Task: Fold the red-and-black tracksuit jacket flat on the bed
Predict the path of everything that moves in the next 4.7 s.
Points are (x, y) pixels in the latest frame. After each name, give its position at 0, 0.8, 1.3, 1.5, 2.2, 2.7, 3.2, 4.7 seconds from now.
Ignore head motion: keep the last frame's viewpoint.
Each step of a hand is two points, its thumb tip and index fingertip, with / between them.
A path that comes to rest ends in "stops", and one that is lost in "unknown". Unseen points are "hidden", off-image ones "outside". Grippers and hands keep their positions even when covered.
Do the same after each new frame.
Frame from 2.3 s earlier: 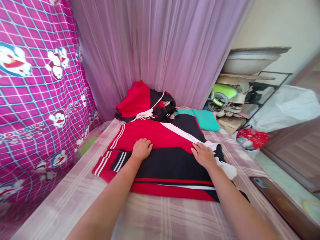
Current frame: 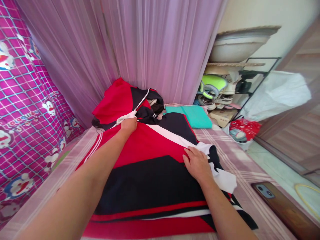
red-and-black tracksuit jacket: (158, 163) (155, 164) (155, 162) (154, 161) (145, 162) (147, 168) (145, 169) (156, 165)
left hand: (136, 121)/(135, 123) (154, 129)/(153, 130) (157, 128)/(156, 122) (161, 140)/(161, 133) (141, 188)/(143, 172) (123, 194)/(127, 179) (117, 201)/(123, 188) (117, 203)/(121, 191)
right hand: (185, 155)/(184, 149) (185, 154)/(183, 149) (182, 154)/(183, 147) (181, 154)/(184, 147) (160, 173)/(160, 159) (204, 194)/(199, 177) (205, 195)/(200, 180) (204, 211)/(198, 193)

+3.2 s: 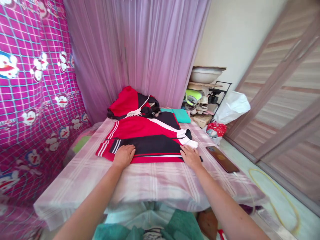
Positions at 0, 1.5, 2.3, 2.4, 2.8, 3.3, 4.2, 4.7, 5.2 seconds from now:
left hand: (135, 150)/(136, 148) (134, 151)/(134, 150) (133, 151)/(134, 150) (133, 152)/(134, 150) (133, 152)/(134, 150) (134, 151)/(135, 148) (133, 151)/(133, 149) (135, 152)/(135, 148) (119, 156)/(120, 148)
right hand: (181, 151)/(180, 147) (180, 158)/(178, 154) (181, 155)/(178, 152) (181, 155)/(179, 152) (181, 159)/(179, 154) (181, 154)/(179, 151) (182, 153)/(180, 151) (155, 155)/(155, 148) (181, 155)/(180, 150)

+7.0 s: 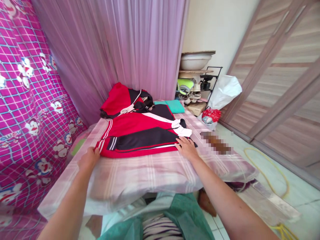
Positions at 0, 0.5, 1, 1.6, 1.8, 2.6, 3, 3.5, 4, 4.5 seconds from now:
left hand: (99, 149)/(95, 150) (98, 146)/(95, 149) (97, 151)/(92, 149) (130, 147)/(130, 141) (130, 147)/(129, 140) (130, 147)/(130, 141) (131, 146)/(130, 141) (135, 147)/(134, 141) (133, 145)/(129, 139) (122, 145)/(122, 141)
right hand: (177, 143)/(176, 139) (177, 144)/(176, 139) (177, 144)/(176, 140) (172, 139)/(171, 136) (148, 137)/(148, 132) (169, 141)/(169, 136) (178, 136)/(176, 130) (170, 143)/(168, 138) stops

